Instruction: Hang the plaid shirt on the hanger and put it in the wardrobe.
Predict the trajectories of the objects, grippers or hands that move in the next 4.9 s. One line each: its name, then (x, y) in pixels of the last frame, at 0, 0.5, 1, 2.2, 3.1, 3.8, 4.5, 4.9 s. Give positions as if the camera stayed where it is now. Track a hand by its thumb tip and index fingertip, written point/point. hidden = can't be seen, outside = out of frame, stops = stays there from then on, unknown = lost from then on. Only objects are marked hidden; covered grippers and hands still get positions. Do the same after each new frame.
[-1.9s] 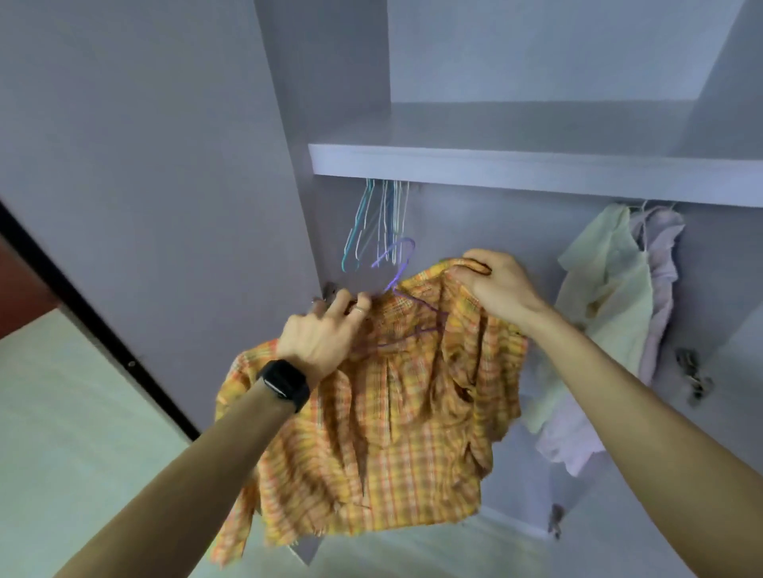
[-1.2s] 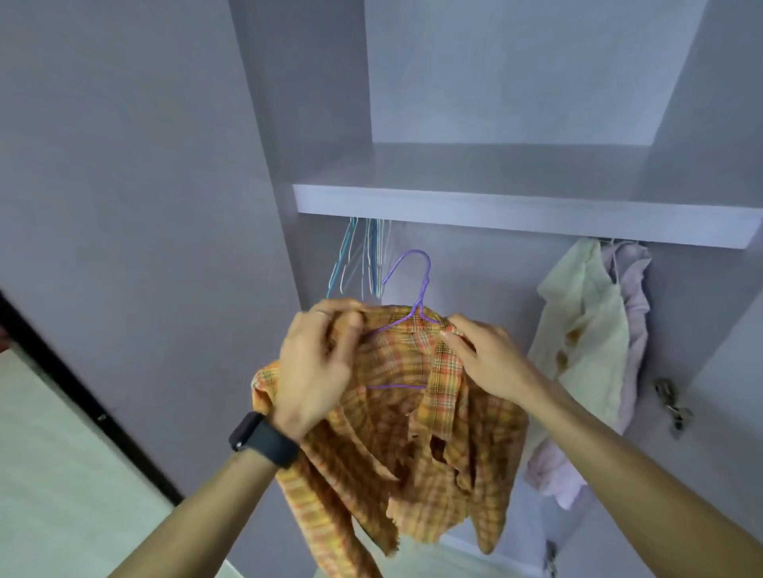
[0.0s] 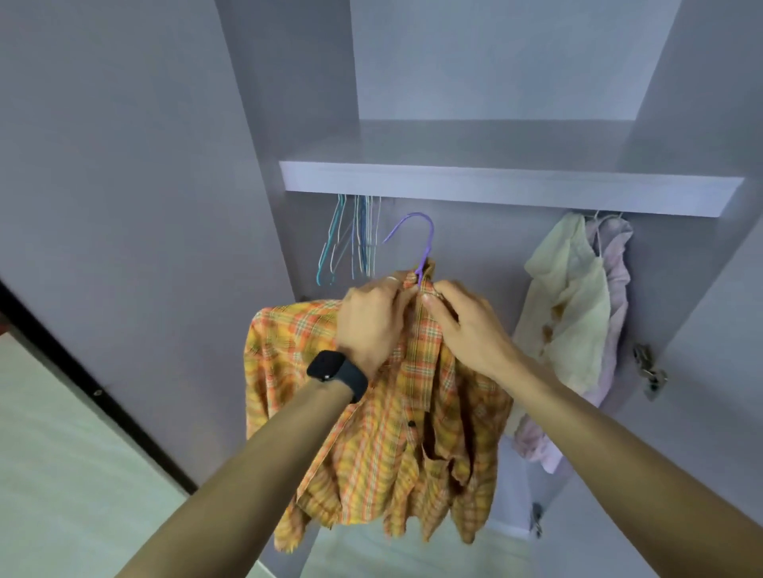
orange plaid shirt: (387, 417) (429, 398) (436, 398) (427, 429) (473, 436) (466, 366) (524, 313) (526, 303)
purple hanger: (422, 268) (458, 285) (474, 279) (446, 312) (478, 315) (499, 276) (562, 223) (571, 210)
left hand: (412, 280)/(402, 275) (394, 389)/(351, 378) (390, 369)/(358, 362) (425, 309)/(424, 314) (478, 318)/(474, 320) (461, 222)/(482, 190) (483, 206)/(496, 181) (483, 203)/(497, 180)
right hand: (427, 297)/(432, 306) (470, 303)/(475, 314) (480, 298)/(489, 318) (457, 331)/(459, 322) (495, 339)/(495, 337) (504, 297)/(508, 298) (563, 246)/(566, 247) (573, 235)/(580, 231)

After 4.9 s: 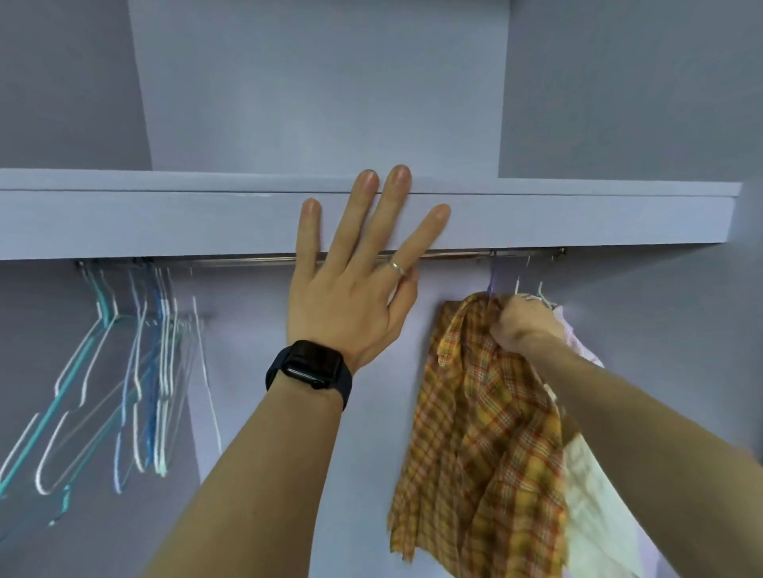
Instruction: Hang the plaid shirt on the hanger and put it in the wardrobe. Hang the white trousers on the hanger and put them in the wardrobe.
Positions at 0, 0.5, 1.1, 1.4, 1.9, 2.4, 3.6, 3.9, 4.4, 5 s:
orange plaid shirt: (483, 441) (510, 466) stops
left hand: (404, 259)/(431, 202) (409, 306)/(425, 204) outside unknown
right hand: (506, 319)/(508, 315) (551, 342)/(537, 337) unknown

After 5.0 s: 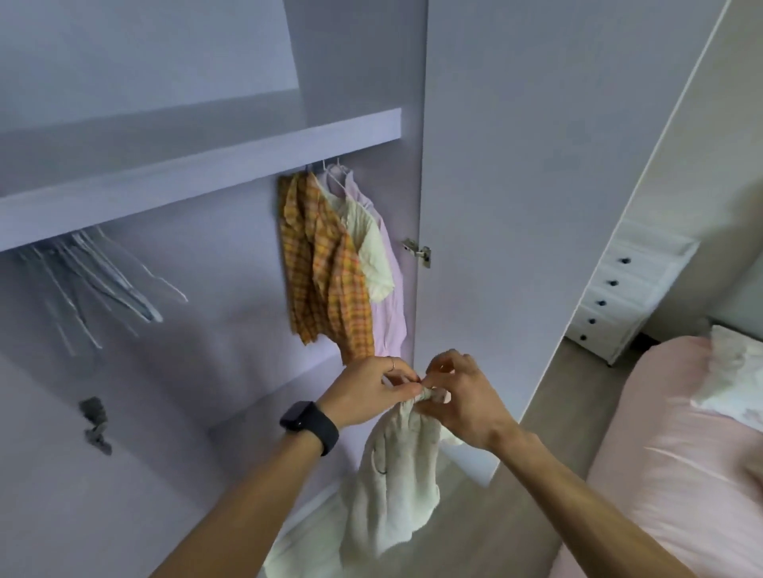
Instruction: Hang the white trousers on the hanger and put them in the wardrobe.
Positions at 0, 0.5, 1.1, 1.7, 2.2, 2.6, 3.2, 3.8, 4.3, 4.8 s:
white speckled trousers: (396, 477) (451, 389) (476, 401) (413, 398) (341, 389) (310, 422) (318, 415) (285, 411) (133, 473) (131, 476)
white wire hanger: (149, 272) (149, 272) (149, 272) (149, 272) (149, 272) (149, 272) (149, 272) (149, 272) (149, 272) (130, 253)
left hand: (419, 387)/(418, 383) (396, 339)/(394, 346) (421, 388)/(396, 375) (346, 369)/(321, 375) (277, 333)/(284, 330) (238, 348)/(223, 359) (184, 367)/(172, 374) (138, 372)/(126, 386) outside outside
right hand: (416, 404)/(414, 390) (449, 337)/(444, 346) (472, 331)/(481, 323) (455, 319)/(461, 317) (414, 327)/(401, 318) (369, 366)/(364, 333) (346, 311)/(349, 305) (294, 319)/(279, 315) (171, 281)/(180, 263) (162, 276)/(171, 284)

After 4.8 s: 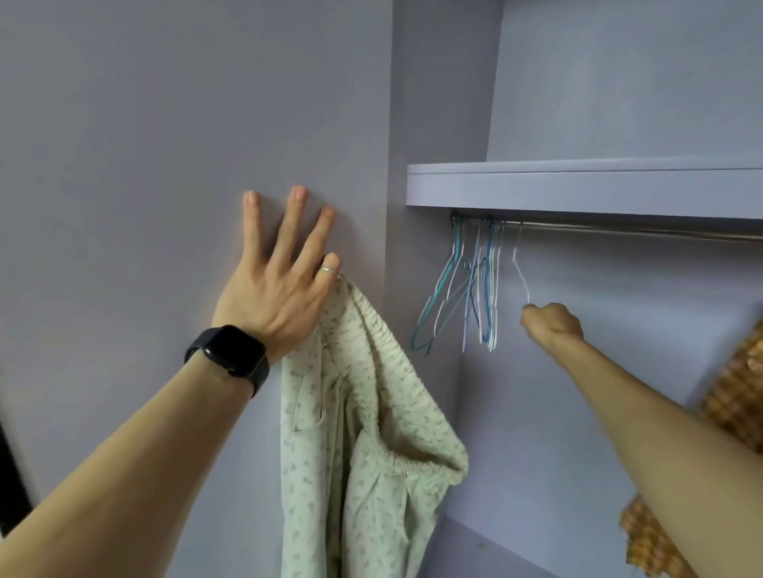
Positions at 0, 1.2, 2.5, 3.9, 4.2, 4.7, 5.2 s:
white speckled trousers: (358, 447) outside hidden outside outside outside outside
white wire hanger: (521, 277) outside hidden outside outside outside outside
left hand: (318, 268)/(312, 248) outside outside (701, 490)/(663, 513) outside/(728, 576) outside outside

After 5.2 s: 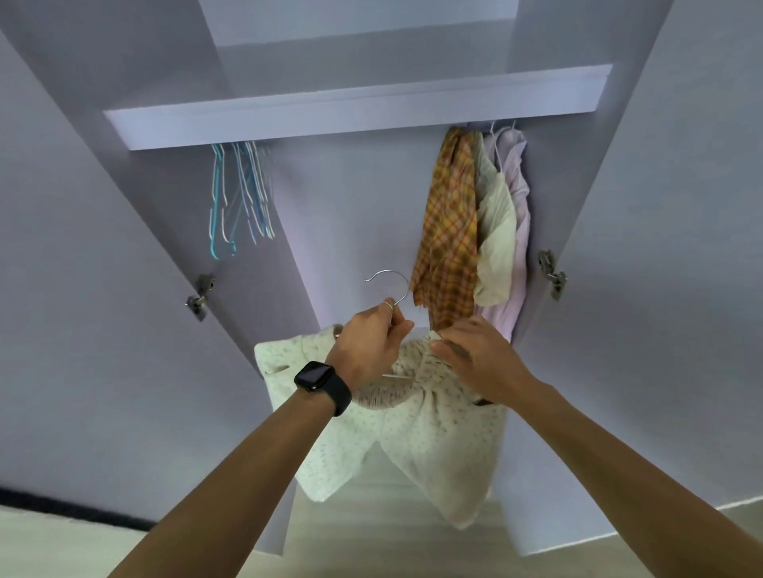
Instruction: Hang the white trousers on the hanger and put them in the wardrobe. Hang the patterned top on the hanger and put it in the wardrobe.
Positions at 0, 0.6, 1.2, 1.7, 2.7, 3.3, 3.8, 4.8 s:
white speckled trousers: (393, 423) (396, 398) (397, 300) (401, 257) (412, 247) (420, 242) stops
white wire hanger: (391, 340) (377, 305) (390, 213) (423, 158) (430, 143) stops
left hand: (407, 319)/(393, 331) (365, 299)/(365, 284) (342, 116)/(338, 69) (341, 117)/(335, 71) (342, 117)/(337, 72) (447, 319)/(460, 269) outside outside
right hand: (434, 341)/(450, 356) (413, 321)/(420, 330) (404, 224)/(411, 234) (429, 174)/(436, 183) (427, 174)/(441, 168) (505, 371)/(509, 352) outside outside

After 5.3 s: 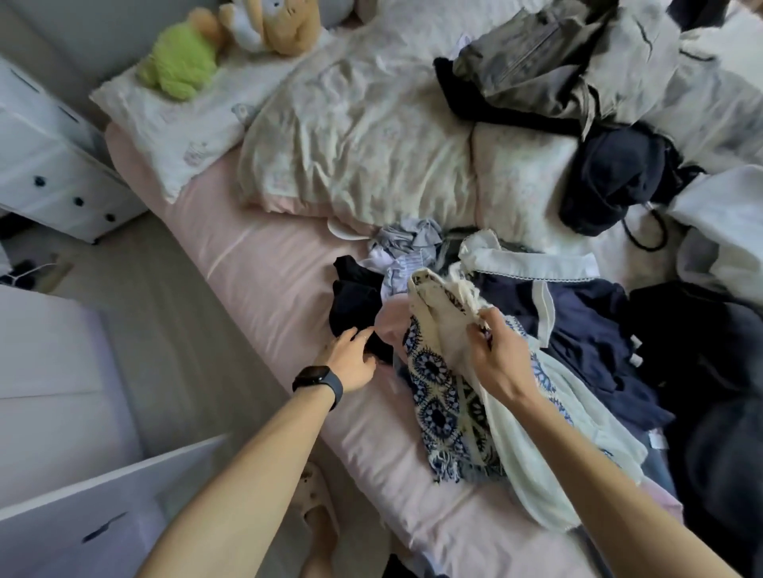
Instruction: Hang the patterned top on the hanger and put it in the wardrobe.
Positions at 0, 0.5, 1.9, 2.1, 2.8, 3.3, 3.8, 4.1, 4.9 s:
blue and cream patterned top: (471, 387) outside hidden outside outside hidden hidden hidden outside
left hand: (372, 354)/(369, 323) (171, 423)/(144, 261) unknown
right hand: (470, 326)/(471, 327) (302, 451)/(269, 509) outside outside outside outside unknown

